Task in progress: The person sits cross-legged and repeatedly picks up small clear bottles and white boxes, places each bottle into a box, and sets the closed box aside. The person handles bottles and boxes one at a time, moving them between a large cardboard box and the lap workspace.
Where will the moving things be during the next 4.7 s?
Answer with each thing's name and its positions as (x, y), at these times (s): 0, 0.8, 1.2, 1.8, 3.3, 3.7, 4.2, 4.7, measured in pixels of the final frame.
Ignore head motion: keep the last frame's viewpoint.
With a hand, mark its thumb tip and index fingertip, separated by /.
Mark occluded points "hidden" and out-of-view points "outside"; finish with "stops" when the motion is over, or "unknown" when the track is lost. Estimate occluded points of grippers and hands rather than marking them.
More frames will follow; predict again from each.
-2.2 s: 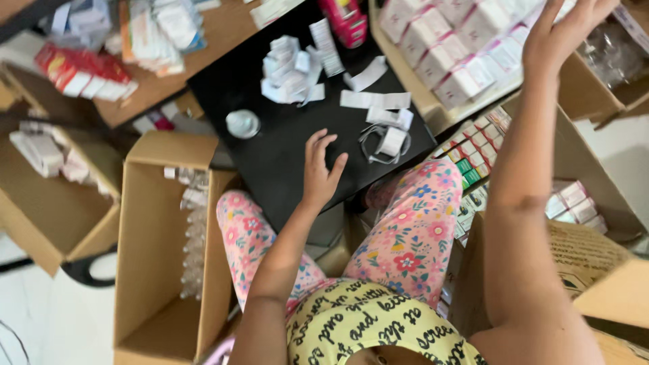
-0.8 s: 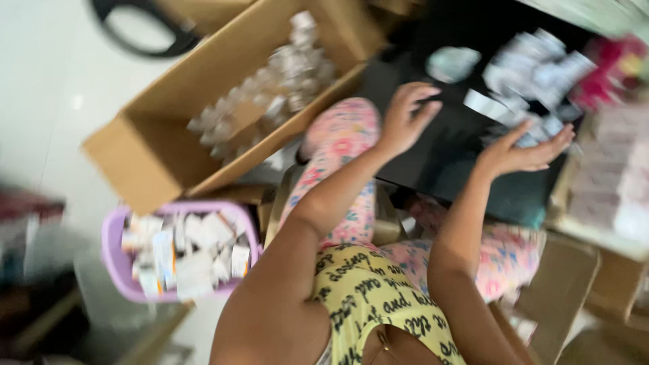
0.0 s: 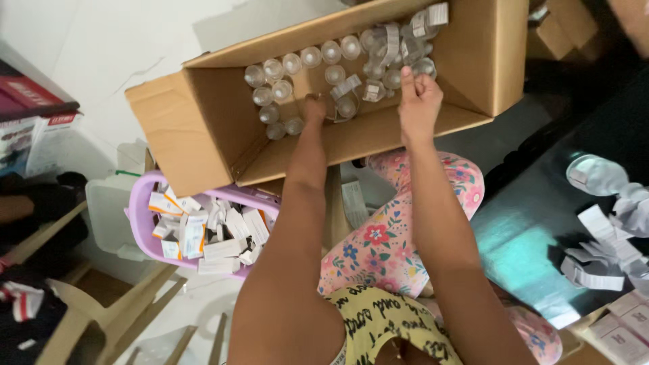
small clear bottle: (335, 75) (351, 79) (428, 123) (591, 202) stops
small clear bottle: (346, 106) (346, 106) (346, 106) (346, 106) (358, 87) (398, 80) (541, 219) (540, 207)
printed paper leaflet strip: hidden hidden hidden hidden (360, 72) (417, 75) (604, 238) (578, 255)
left hand: (329, 87)/(321, 87) (345, 75)/(346, 66) (435, 124)/(435, 101) (541, 184)/(549, 165) (357, 96)/(359, 78) (394, 96)/(406, 60) (517, 219)/(561, 193) (516, 212)/(546, 183)
right hand: (410, 67)/(415, 94) (402, 79)/(406, 77) (420, 144)/(443, 113) (617, 214)/outside (381, 63)/(389, 46) (395, 76)/(409, 49) (576, 227)/(595, 219) (599, 227)/(642, 233)

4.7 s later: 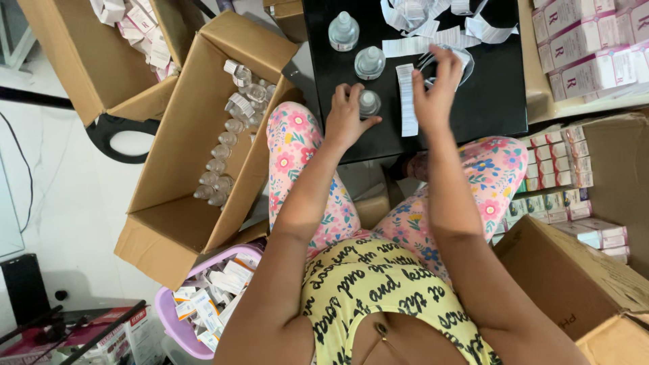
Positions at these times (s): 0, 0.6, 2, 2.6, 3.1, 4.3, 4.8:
small clear bottle: (367, 102) (365, 103) (385, 118) (383, 111) (389, 100) (369, 75) (369, 75)
printed paper leaflet strip: (407, 99) (407, 99) (383, 98) (384, 98) hidden hidden hidden
coiled bunch of paper leaflets: (451, 67) (445, 74) (439, 75) stops
left hand: (377, 120)/(361, 87) (376, 118)/(355, 81) (379, 136)/(381, 98) (378, 131)/(374, 90) (386, 126)/(366, 98) (153, 95)/(154, 104) (194, 105)/(195, 102)
right hand: (415, 73)/(431, 49) (441, 90)/(452, 83) (400, 105)/(392, 97) (400, 110)/(388, 94) (384, 116)/(403, 87) (149, 92)/(153, 81) (149, 106)/(176, 101)

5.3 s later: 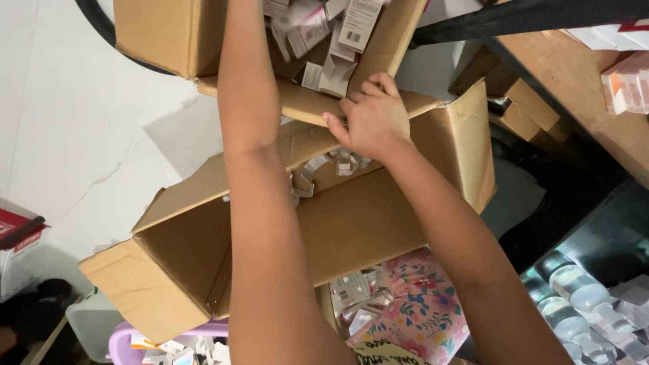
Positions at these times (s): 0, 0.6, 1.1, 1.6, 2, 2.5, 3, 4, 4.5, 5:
white and pink carton: hidden hidden hidden hidden (392, 208) outside (616, 351) outside outside outside
pair of white and pink cartons: hidden hidden hidden hidden (252, 293) (621, 155) (609, 156) (635, 275) stops
left hand: (317, 16)/(316, 6) (329, 4)/outside (340, 18)/outside unknown
right hand: (327, 116)/(352, 116) (336, 128)/(346, 118) (343, 132)/(347, 117) (332, 91)/(342, 87) (442, 231)/(421, 179) outside outside/(628, 363) outside outside outside/(575, 364)

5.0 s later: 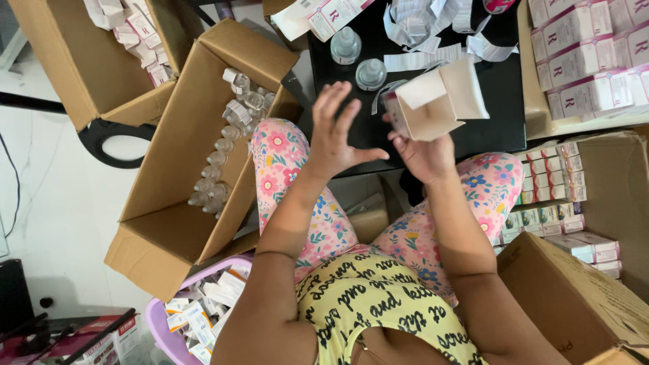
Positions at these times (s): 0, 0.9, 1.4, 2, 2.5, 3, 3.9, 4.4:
small clear bottle: (395, 95) (395, 95) (400, 95) (400, 93) (398, 93) (397, 94) (388, 102) (386, 109)
white and pink carton: (426, 104) (355, 93) (355, 91) (355, 89) (355, 88) (351, 89) (356, 99) (368, 108)
printed paper leaflet strip: (380, 96) (380, 96) (389, 86) (384, 95) (382, 94) (387, 80) (395, 111) (384, 112)
left hand: (389, 155)/(357, 106) (353, 127)/(352, 113) (356, 125)/(352, 98) (356, 122)/(351, 96) (356, 121)/(351, 95) (353, 121)/(349, 95) (356, 125)/(345, 90) (362, 134)/(355, 95)
right hand: (433, 111)/(404, 101) (386, 118)/(435, 85) (374, 110)/(426, 82) (394, 111)/(423, 86) (388, 110)/(420, 85) (374, 102)/(417, 86) (408, 121)/(409, 87) (394, 132)/(417, 85)

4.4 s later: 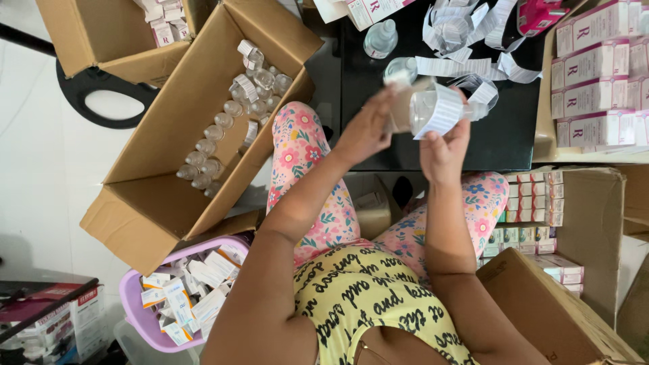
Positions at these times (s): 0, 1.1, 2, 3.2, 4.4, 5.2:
small clear bottle: (430, 109) (433, 118) (413, 138) (402, 119) hidden hidden
white and pink carton: (400, 106) (377, 88) (411, 133) (408, 119) (411, 114) (402, 117)
printed paper leaflet strip: (444, 112) (421, 116) (402, 131) hidden hidden hidden
left hand: (386, 131)/(392, 91) (377, 117)/(362, 73) (387, 143)/(404, 108) (387, 141)/(390, 91) (402, 135)/(395, 111) (396, 139)/(385, 107)
right hand: (433, 134)/(458, 90) (421, 130)/(448, 110) (421, 150)/(419, 118) (407, 136)/(418, 122) (442, 120)/(453, 110) (398, 134)/(400, 126)

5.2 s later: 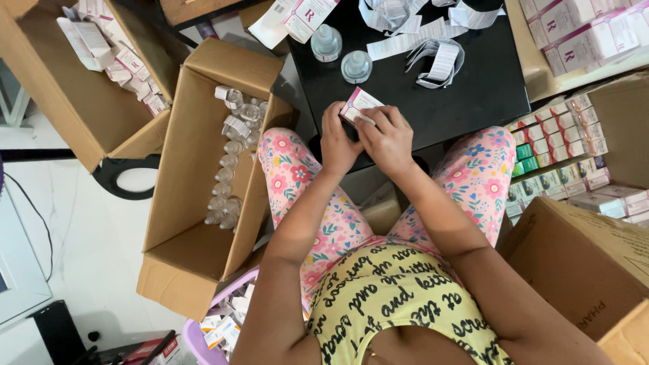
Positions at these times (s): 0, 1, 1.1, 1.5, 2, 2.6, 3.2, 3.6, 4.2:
white and pink carton: (362, 108) outside outside outside hidden hidden hidden hidden hidden
coiled bunch of paper leaflets: (438, 62) (438, 62) (438, 62) (438, 62) (441, 47) (427, 111) stops
left hand: (366, 129)/(343, 104) (376, 126)/(363, 97) (377, 126)/(364, 96) (381, 126)/(371, 99) (381, 117)/(371, 96) (398, 122)/(389, 101) (374, 108)/(360, 89) (239, 161)/(227, 158) (249, 198)/(251, 198)
right hand: (361, 127)/(359, 119) outside outside outside (436, 56)/(443, 39) (451, 68)/(459, 53) (427, 74)/(457, 36) (235, 153)/(218, 137) (232, 182)/(228, 171)

